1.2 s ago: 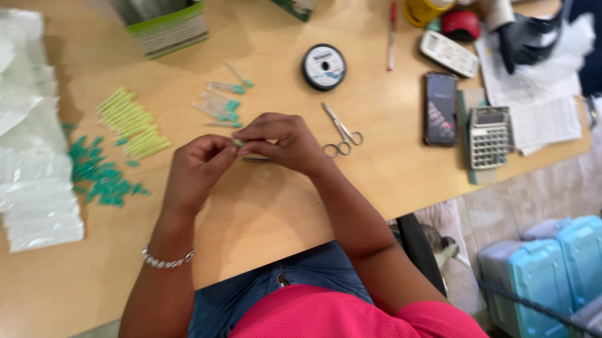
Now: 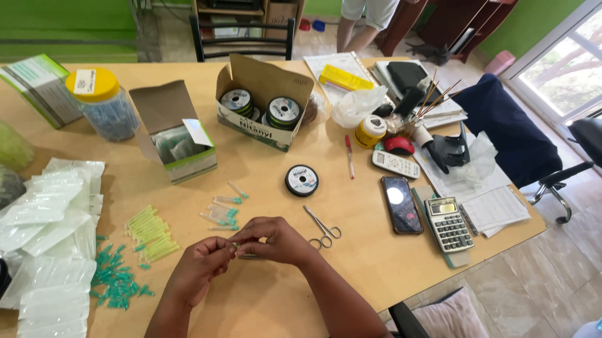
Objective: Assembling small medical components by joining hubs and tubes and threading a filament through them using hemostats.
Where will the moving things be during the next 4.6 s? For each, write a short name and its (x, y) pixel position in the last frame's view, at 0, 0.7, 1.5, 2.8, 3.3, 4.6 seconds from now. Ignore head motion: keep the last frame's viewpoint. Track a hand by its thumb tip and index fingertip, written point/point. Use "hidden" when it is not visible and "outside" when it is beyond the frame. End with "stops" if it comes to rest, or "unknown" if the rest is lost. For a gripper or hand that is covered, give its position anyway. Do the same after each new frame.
left hand: (234, 251)/(232, 253) (232, 248)/(237, 247) (231, 246)/(231, 238) (233, 239)/(227, 234) (133, 228)/(138, 223) (231, 244)/(230, 241)
right hand: (239, 252)/(232, 239) (237, 247)/(234, 241) (234, 237)/(236, 232) (232, 235)/(232, 230) (236, 226)/(231, 226) (234, 238)/(235, 235)

